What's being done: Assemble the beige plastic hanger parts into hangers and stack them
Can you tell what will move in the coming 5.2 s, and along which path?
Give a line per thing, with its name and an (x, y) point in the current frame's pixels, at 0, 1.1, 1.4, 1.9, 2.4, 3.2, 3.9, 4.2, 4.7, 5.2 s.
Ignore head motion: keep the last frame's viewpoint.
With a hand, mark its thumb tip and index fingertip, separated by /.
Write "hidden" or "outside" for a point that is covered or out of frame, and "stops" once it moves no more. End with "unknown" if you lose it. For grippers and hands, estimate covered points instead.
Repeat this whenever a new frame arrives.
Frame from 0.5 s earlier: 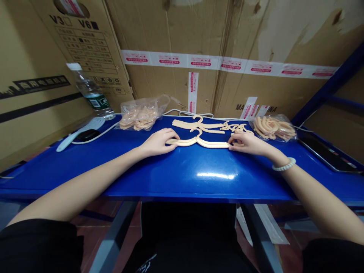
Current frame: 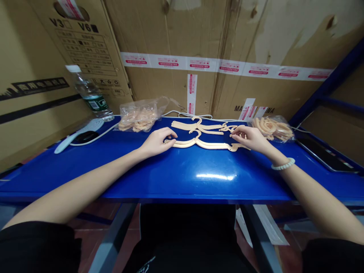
left hand: (175, 140)/(176, 139) (179, 145)/(180, 142) (178, 143)/(177, 142) (176, 141)/(176, 141) (174, 140)/(176, 139) (174, 138)/(176, 138) (178, 138)/(181, 125) (181, 141)/(187, 139) stops
right hand: (233, 136)/(233, 137) (242, 146)/(245, 144) (239, 145)/(245, 146) (240, 145)/(242, 144) (238, 139)/(239, 140) (219, 133)/(218, 135) (225, 138)/(227, 140) (223, 141)/(225, 143) (235, 135)/(231, 135) (234, 133)/(228, 136)

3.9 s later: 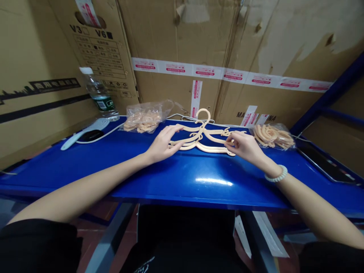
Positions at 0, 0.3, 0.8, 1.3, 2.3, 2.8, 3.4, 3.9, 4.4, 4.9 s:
beige plastic hanger body: (202, 130) (200, 133) (197, 133) (198, 133) (195, 131) (195, 132) (199, 142) (200, 141) (194, 130) (196, 145)
beige hanger end piece: hidden hidden (237, 138) (234, 135) (229, 132) (241, 134) (238, 137) (239, 136) (244, 131) (238, 148)
left hand: (181, 141)/(185, 128) (184, 144)/(190, 143) (182, 144)/(189, 143) (182, 144)/(188, 144) (180, 140)/(185, 139) (180, 140)/(185, 140) (182, 143)/(188, 143) (183, 145)/(189, 145) (183, 143)/(185, 138) (178, 145)/(177, 146)
right hand: (226, 143)/(229, 145) (224, 146)/(226, 148) (236, 141)/(232, 140) (235, 139)/(229, 141) (232, 137)/(234, 128) (230, 141)/(232, 138) (229, 142)/(230, 138) (226, 144)/(232, 141) (237, 131)/(236, 132) (239, 150)/(237, 149)

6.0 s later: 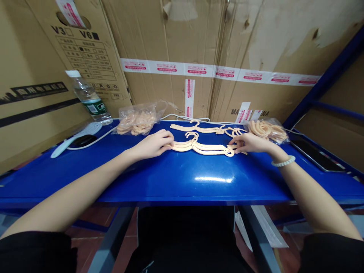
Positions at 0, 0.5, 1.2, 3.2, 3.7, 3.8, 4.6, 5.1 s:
right hand: (233, 152)/(229, 146) (233, 152)/(231, 147) (233, 150)/(232, 147) (234, 134)/(235, 137) (226, 130)/(225, 130) (223, 129)/(220, 128) (217, 126)/(216, 127) (222, 140)/(225, 141)

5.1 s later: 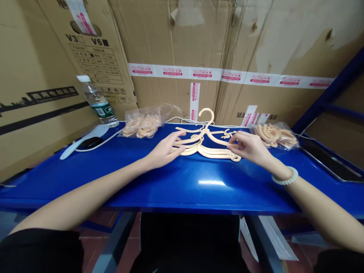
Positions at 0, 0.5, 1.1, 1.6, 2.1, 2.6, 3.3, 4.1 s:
beige plastic hanger body: (205, 130) (202, 138) (199, 137) (198, 137) (196, 136) (196, 136) (199, 143) (197, 134)
beige hanger end piece: hidden (245, 142) (242, 142) (246, 133) (233, 128) (245, 136) (238, 138) (241, 134)
left hand: (184, 147)/(186, 132) (183, 151)/(189, 149) (183, 149)/(188, 148) (183, 148)/(187, 147) stops
right hand: (228, 146)/(231, 146) (245, 141)/(242, 139) (240, 146)/(237, 147) (245, 133)/(244, 134) (240, 129)/(238, 132) (231, 139)/(233, 139) (227, 146)/(231, 146) (230, 140)/(231, 139)

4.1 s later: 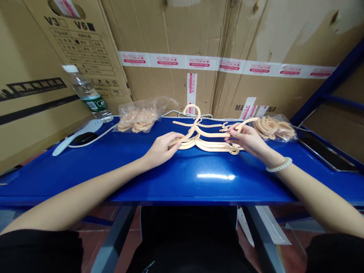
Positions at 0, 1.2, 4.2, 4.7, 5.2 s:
beige plastic hanger body: (195, 127) (195, 139) (200, 138) stops
beige hanger end piece: (241, 126) (241, 145) hidden hidden (242, 145)
left hand: (181, 142)/(184, 139) (175, 149)/(176, 149) unknown
right hand: (229, 132)/(230, 132) (239, 152)/(241, 150) (224, 155)/(218, 144) (223, 155)/(218, 145) (233, 128)/(230, 126)

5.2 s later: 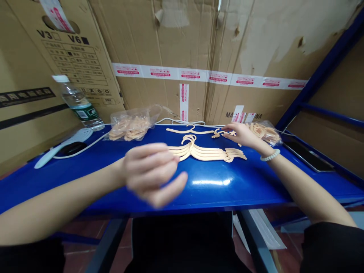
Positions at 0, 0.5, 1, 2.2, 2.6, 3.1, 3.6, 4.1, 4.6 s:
beige plastic hanger body: (192, 130) (191, 130) (191, 130) (189, 131) (192, 138) (192, 142) (193, 144) (195, 137) (191, 143)
beige hanger end piece: (229, 133) (222, 134) (220, 136) (229, 129) (233, 138) (230, 139) (233, 138) (237, 137) (241, 133)
left hand: (174, 162)/(189, 169) (174, 131)/(180, 126) (177, 131)/(179, 130) (176, 144)/(178, 141) (177, 146)/(181, 145) (177, 147)/(181, 146) (178, 148)/(183, 147) (180, 149)/(185, 146) (171, 147)/(172, 149)
right hand: (223, 134)/(220, 132) (217, 137)/(213, 136) (215, 136)/(213, 138) (230, 139)/(232, 137) (225, 143)/(227, 142) (223, 145)/(225, 146) (224, 145)/(229, 145) (223, 144)/(230, 143) (236, 138)/(236, 138)

